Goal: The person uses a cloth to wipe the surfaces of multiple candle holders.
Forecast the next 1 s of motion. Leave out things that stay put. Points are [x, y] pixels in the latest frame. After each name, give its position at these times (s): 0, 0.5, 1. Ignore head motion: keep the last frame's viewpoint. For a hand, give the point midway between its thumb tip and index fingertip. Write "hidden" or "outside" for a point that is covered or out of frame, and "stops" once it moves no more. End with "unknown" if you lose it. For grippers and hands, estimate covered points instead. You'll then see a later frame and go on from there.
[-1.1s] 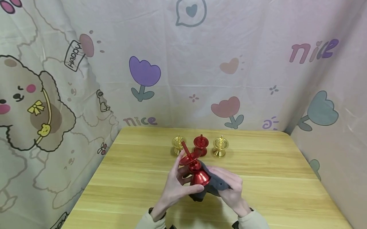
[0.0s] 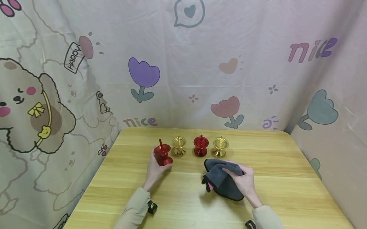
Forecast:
dark gray cloth: [223, 179] [224, 179] [234, 174]
right hand: [222, 168] [223, 166] [234, 159]

